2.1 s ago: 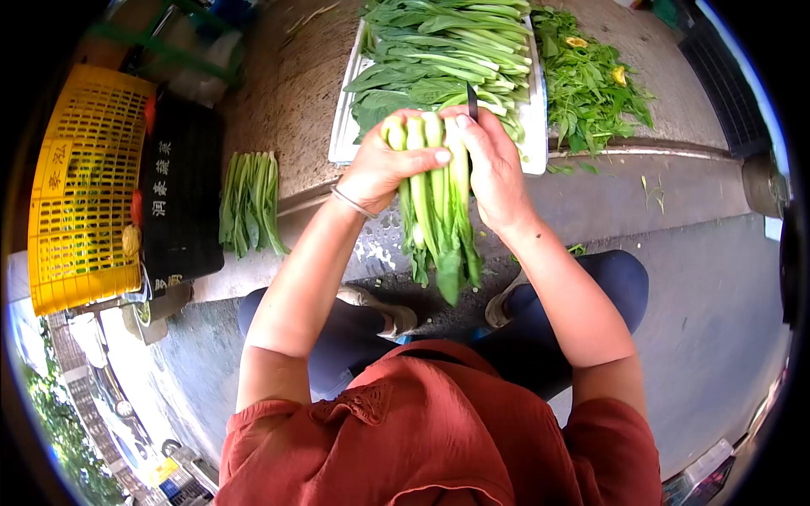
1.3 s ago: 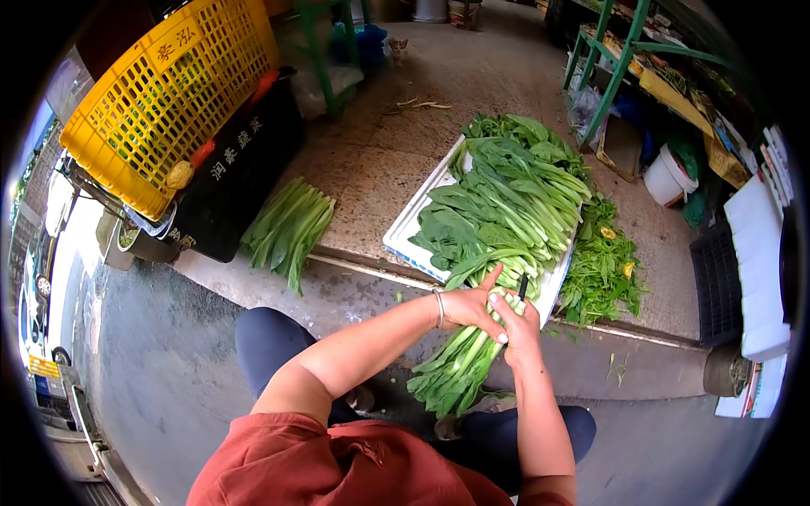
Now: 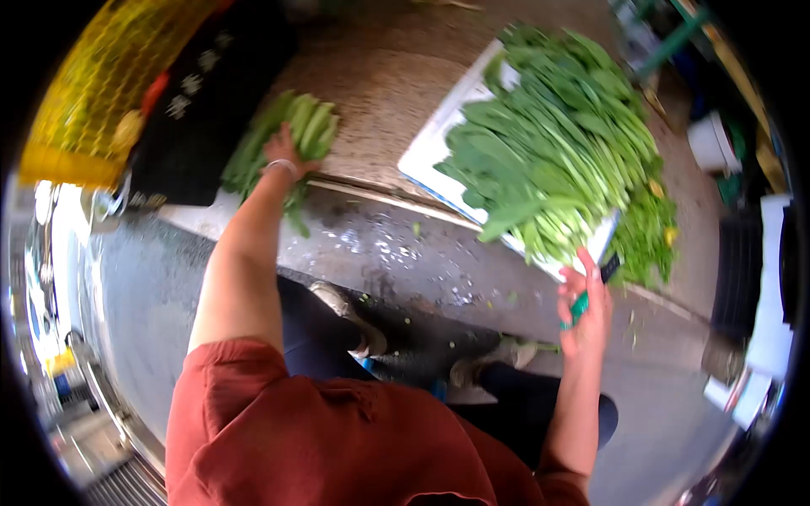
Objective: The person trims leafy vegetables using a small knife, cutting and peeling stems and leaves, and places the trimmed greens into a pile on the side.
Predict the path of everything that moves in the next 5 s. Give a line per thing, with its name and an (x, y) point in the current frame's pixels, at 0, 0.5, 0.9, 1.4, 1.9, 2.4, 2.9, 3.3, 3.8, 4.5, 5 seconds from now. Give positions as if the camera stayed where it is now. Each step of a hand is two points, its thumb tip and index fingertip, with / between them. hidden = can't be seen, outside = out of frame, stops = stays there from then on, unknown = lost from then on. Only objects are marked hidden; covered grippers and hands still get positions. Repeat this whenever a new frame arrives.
small knife with green handle: (590, 291) (622, 299) (626, 307) (605, 306) (566, 265) (547, 217) (540, 218) (526, 222) (571, 247) (581, 229) (594, 235)
bunch of leafy greens: hidden hidden (564, 205) (559, 188) (557, 168) (569, 167) (564, 174) (567, 139) (542, 169) (532, 137) (486, 74)
left hand: (317, 165)/(285, 121) (551, 204)/(564, 194) (573, 228)/(588, 219) (581, 168)/(577, 159) (581, 132)/(566, 123) (594, 126)/(582, 112) (595, 127)/(594, 112) (593, 89)/(586, 73) (559, 182)/(565, 170) (573, 112)/(548, 72) (514, 8)/outside
right hand: (597, 267)/(583, 253) (638, 274)/(627, 269) (639, 284)/(629, 275) (620, 279)/(611, 269) (552, 258)/(552, 247) (525, 207)/(525, 207) (519, 218)/(525, 200) (510, 219)/(517, 196) (554, 245)/(552, 234) (572, 216)/(567, 213) (582, 221)/(576, 224)

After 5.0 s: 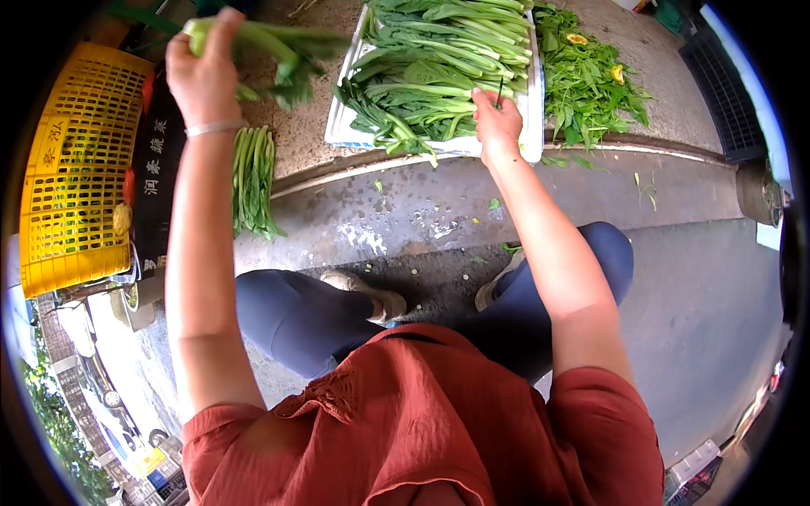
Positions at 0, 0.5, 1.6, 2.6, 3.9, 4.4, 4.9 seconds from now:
small knife with green handle: (499, 95) (422, 205) (428, 212) (452, 162) (410, 240) (418, 154) (409, 193)
bunch of leafy greens: (253, 51) (393, 247) (394, 261) (386, 259) (368, 252) (352, 244) (355, 215)
left hand: (227, 17)/(216, 26) (419, 225)/(418, 195) (427, 231)/(413, 193) (422, 235)/(420, 227) (391, 232)/(385, 227) (362, 218)/(360, 211) (365, 214)/(351, 198)
right hand: (475, 89)/(478, 97) (424, 210)/(418, 190) (427, 222)/(425, 194) (436, 164)/(443, 160) (396, 218)/(387, 208) (405, 159)/(412, 148) (385, 202)/(388, 193)

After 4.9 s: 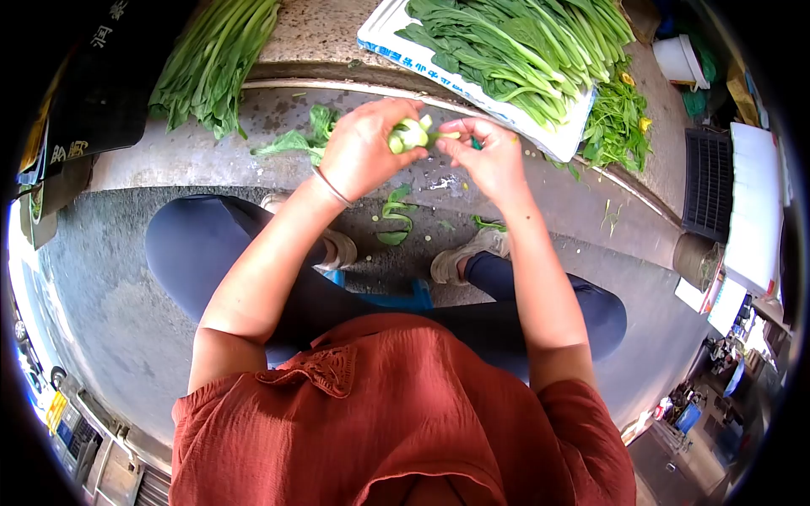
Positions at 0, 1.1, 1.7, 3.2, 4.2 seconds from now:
small knife with green handle: (475, 142) (444, 185) (379, 215) (501, 149) (606, 110)
bunch of leafy greens: (402, 139) (362, 117) (351, 122) (427, 150) (443, 158)
loose leaf scrap: (395, 218) (395, 218) (412, 216) hidden hidden
left hand: (415, 143)/(407, 117) (387, 98)/(369, 87) (385, 99)/(370, 88) (452, 153)/(443, 128) (462, 172)/(460, 147)
right hand: (442, 139)/(443, 129) (432, 183)/(431, 182) (396, 214)/(390, 209) (499, 152)/(497, 137) (570, 100)/(572, 92)

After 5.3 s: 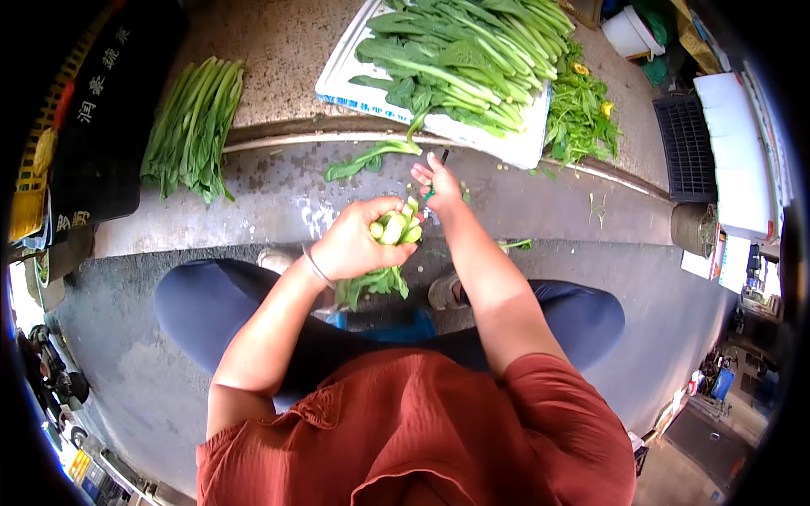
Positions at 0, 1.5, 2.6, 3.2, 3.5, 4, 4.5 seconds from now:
small knife with green handle: (437, 177) (487, 205) (473, 183) (452, 208) (458, 205) (437, 201) (454, 201)
bunch of leafy greens: (386, 247) (413, 245) (412, 244) (396, 239) (392, 248) (390, 265) (395, 276)
left hand: (412, 250)/(413, 228) (433, 262)/(436, 241) (431, 247)/(432, 220) (422, 247)/(424, 222) (424, 240)/(424, 209) (425, 249)/(422, 162) (436, 260)/(466, 207)
right hand: (429, 154)/(428, 161) (454, 222)/(450, 209) (467, 190)/(464, 180) (441, 209)/(438, 195) (438, 204)/(441, 196) (403, 238)/(412, 197) (416, 218)/(424, 213)

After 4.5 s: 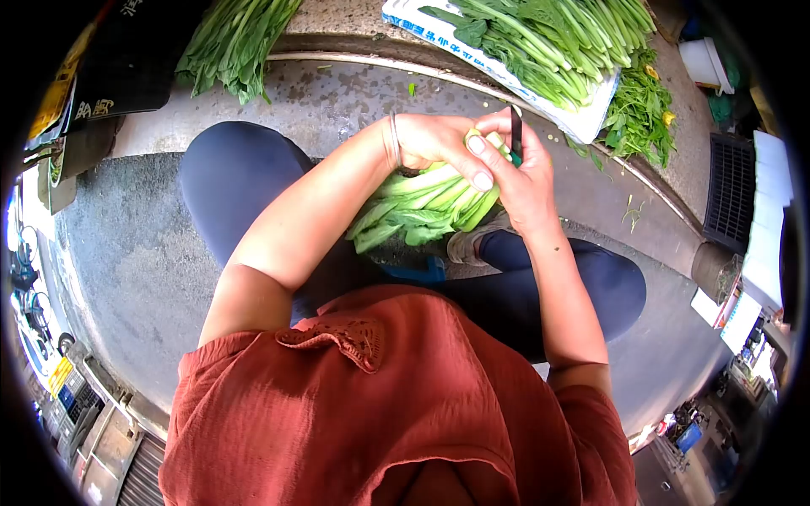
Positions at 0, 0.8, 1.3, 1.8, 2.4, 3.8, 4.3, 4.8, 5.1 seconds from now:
small knife with green handle: (515, 137) (574, 141) (567, 148) (634, 173) (632, 178) (615, 131) (620, 127) (607, 106) (593, 113)
bunch of leafy greens: (433, 200) (502, 163) (298, 28) hidden hidden hidden hidden hidden hidden
bunch of leafy greens: hidden hidden hidden hidden hidden hidden (593, 61) (572, 94) (570, 93)
small leafy stalk: hidden (486, 135) (486, 135) (486, 135) (498, 138) (572, 47) hidden hidden hidden
left hand: (484, 191)/(522, 151) (509, 189)/(516, 137) (335, 15)/outside (402, 69)/(409, 57) (494, 135)/(502, 133) (581, 73)/(583, 63) (599, 71)/(606, 62) (602, 107)/(592, 100) (597, 88)/(588, 90)
right hand: (472, 142)/(479, 142) (545, 127)/(543, 119) (544, 138)/(538, 130) (642, 152)/(629, 138) (640, 158)/(620, 144) (623, 131)/(618, 116) (623, 130)/(620, 113) (613, 119)/(605, 99) (599, 121)/(582, 105)

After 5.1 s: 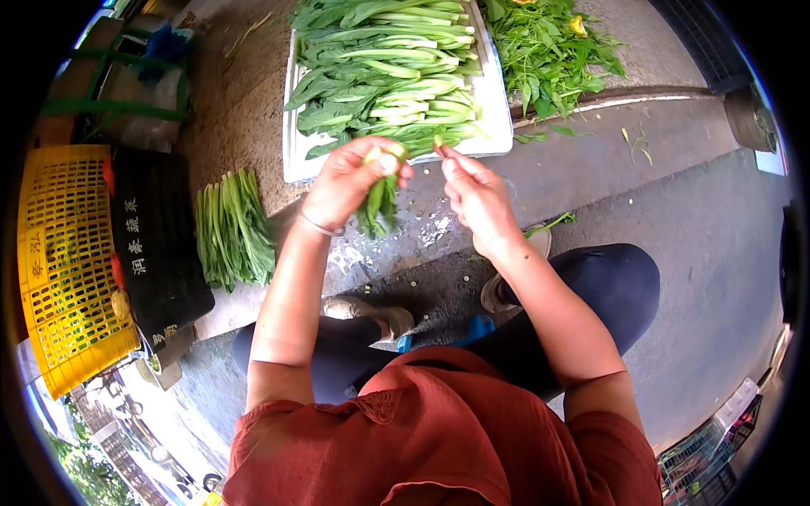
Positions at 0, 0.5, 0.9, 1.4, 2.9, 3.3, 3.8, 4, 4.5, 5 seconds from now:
small knife with green handle: (442, 154) (449, 154) (439, 156) (407, 159) (445, 154) (405, 143) (356, 210) (361, 209) (394, 196) (389, 208)
bunch of leafy greens: (381, 187) (389, 83) (308, 96) (367, 188) (359, 109) (260, 158) (322, 233) (327, 235) (337, 245) (349, 263)
left hand: (397, 156)/(403, 155) (407, 82)/(404, 66) (269, 57)/(263, 57) (402, 172)/(384, 156) (371, 94)/(358, 84) (249, 134)/(233, 117) (334, 218)/(330, 189) (340, 219)/(336, 192) (351, 232)/(344, 205) (379, 244)/(367, 152)
right hand: (445, 164)/(434, 152) (447, 155)/(443, 147) (438, 155)/(432, 147) (415, 174)/(410, 145) (440, 157)/(439, 148) (407, 158)/(404, 132) (349, 225)/(349, 179) (353, 222)/(353, 178) (356, 223)/(362, 181) (345, 228)/(359, 203)

